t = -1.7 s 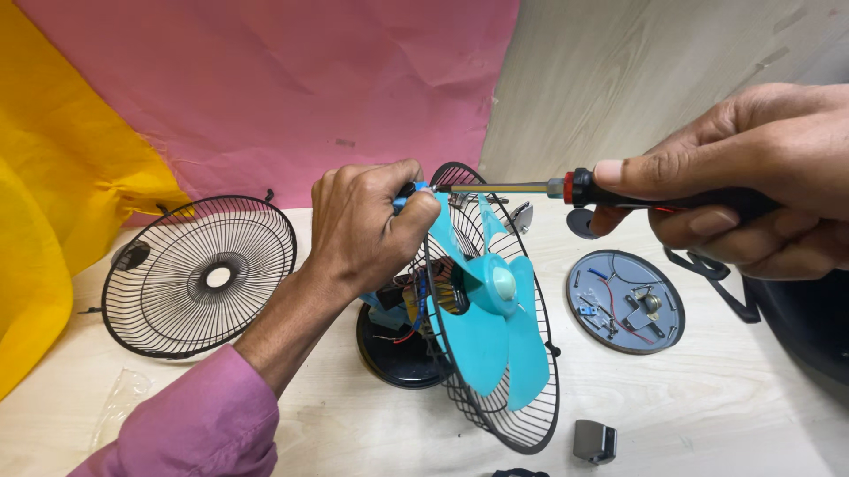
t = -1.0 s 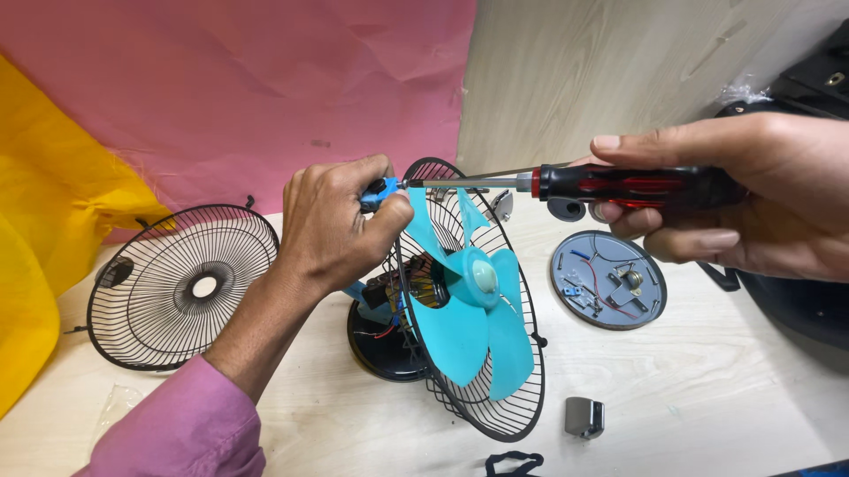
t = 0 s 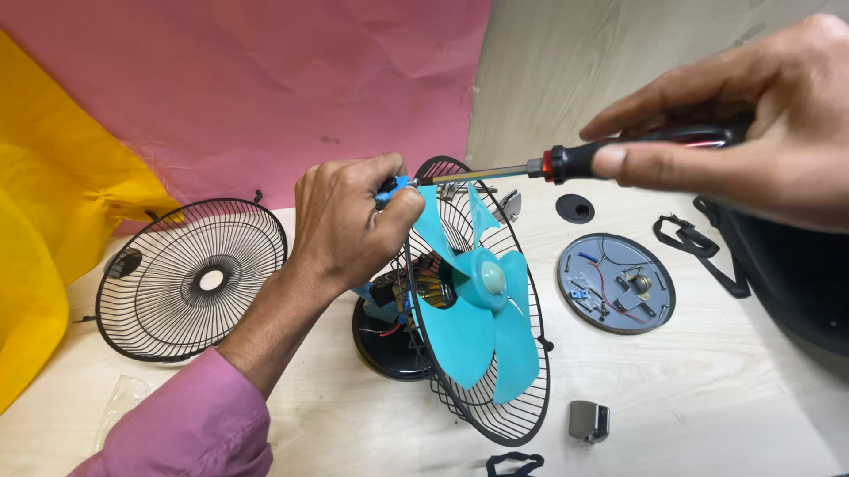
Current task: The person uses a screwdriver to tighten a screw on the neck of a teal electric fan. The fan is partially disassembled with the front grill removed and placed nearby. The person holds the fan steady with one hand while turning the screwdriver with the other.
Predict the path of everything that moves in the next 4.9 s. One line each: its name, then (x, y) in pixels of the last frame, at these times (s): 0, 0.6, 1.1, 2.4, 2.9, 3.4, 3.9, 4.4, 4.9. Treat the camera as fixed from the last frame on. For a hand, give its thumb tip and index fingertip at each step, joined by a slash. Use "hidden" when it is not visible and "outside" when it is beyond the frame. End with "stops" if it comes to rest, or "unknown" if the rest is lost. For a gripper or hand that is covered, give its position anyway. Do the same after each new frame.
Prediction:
screwdriver with black and red handle: (581, 162) (582, 173) (577, 172) (582, 185) (577, 163) (592, 180) (576, 247) (603, 172) (593, 206)
small silver screw: (413, 183) (417, 184) (410, 178) (408, 182) (413, 179) (415, 187) (412, 188) (427, 194) (416, 190)
left hand: (403, 195)/(381, 214) (406, 195)/(387, 216) (401, 188)/(386, 207) (401, 192)/(391, 207) (407, 186)/(386, 210) (407, 196)/(393, 212) (407, 196)/(391, 215) (416, 199)/(404, 212) (407, 200)/(399, 212)
right hand: (604, 163)/(606, 128) (597, 152)/(594, 188) (625, 136)/(624, 168) (616, 132)/(609, 217) (595, 185)/(601, 147) (619, 120)/(612, 173) (566, 192)/(568, 268) (622, 189)/(621, 160) (618, 161)/(596, 251)

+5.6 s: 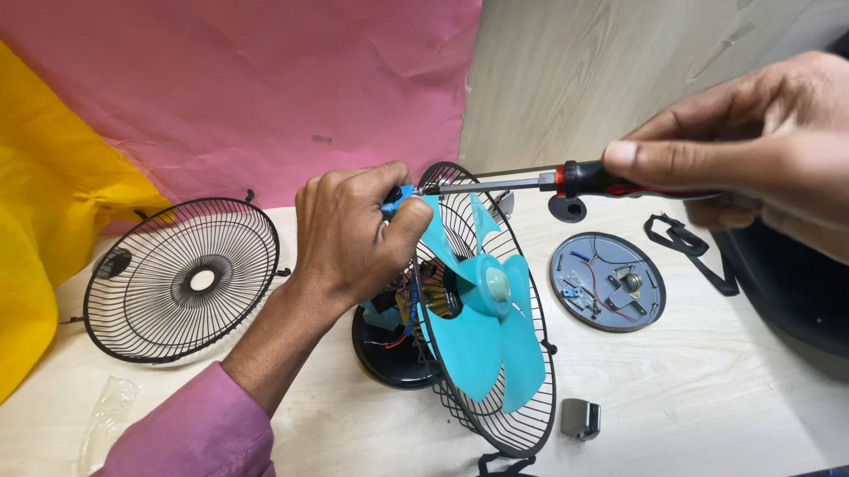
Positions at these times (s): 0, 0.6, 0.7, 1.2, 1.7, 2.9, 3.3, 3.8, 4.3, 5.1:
screwdriver with black and red handle: (590, 179) (583, 171) (584, 178) (591, 223) (580, 194) (592, 179) (591, 215) (597, 189) (463, 161) (465, 155)
left hand: (409, 202)/(396, 217) (404, 191)/(389, 216) (406, 197)/(387, 221) (406, 200)/(392, 217) (409, 193)/(396, 217) (414, 198)/(403, 212) (415, 199)/(394, 221) (425, 202)/(396, 224) (423, 217)/(398, 210) (425, 221)/(399, 213)
right hand: (621, 151)/(631, 165) (595, 185)/(606, 163) (604, 207)/(608, 157) (621, 181)/(593, 266) (600, 214)/(608, 173) (605, 219)/(591, 149) (584, 175)/(580, 262) (566, 198)/(596, 167) (430, 170)/(446, 205) (424, 182)/(445, 212)

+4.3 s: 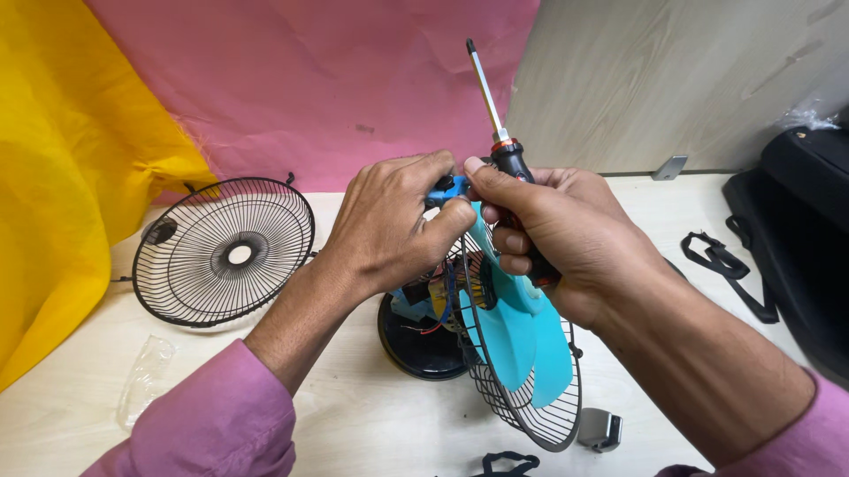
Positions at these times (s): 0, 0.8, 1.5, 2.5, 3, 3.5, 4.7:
left hand: (462, 211)/(437, 202) (463, 215)/(438, 205) (463, 209)/(463, 180) (468, 212)/(463, 181) (465, 213)/(464, 186) (469, 214)/(470, 182) (463, 220)/(459, 191)
right hand: (475, 165)/(486, 201) (467, 177)/(485, 207) (484, 167)/(482, 193) (478, 194)/(481, 198) (471, 181)/(473, 185) (478, 172)/(486, 201) (469, 178)/(473, 199)

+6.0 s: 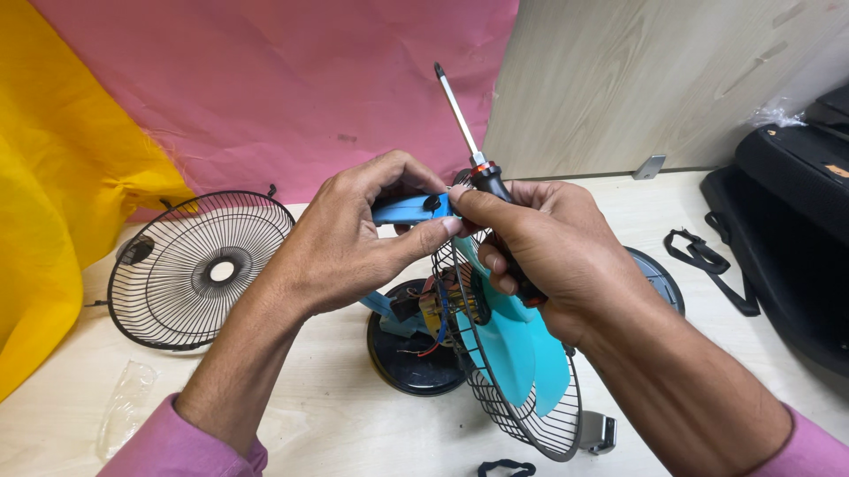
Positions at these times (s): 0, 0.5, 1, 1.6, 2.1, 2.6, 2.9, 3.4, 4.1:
screwdriver with black and red handle: (488, 182) (493, 179) (497, 167) (494, 167) (499, 171) (493, 175) (497, 176) (489, 181) (502, 170)
right hand: (458, 195)/(463, 220) (460, 194)/(473, 225) (460, 194)/(467, 212) (452, 198)/(454, 205) (460, 207)/(464, 212) (458, 184)/(466, 214) (466, 209)/(470, 213) (455, 182)/(467, 223) (463, 185)/(475, 204)

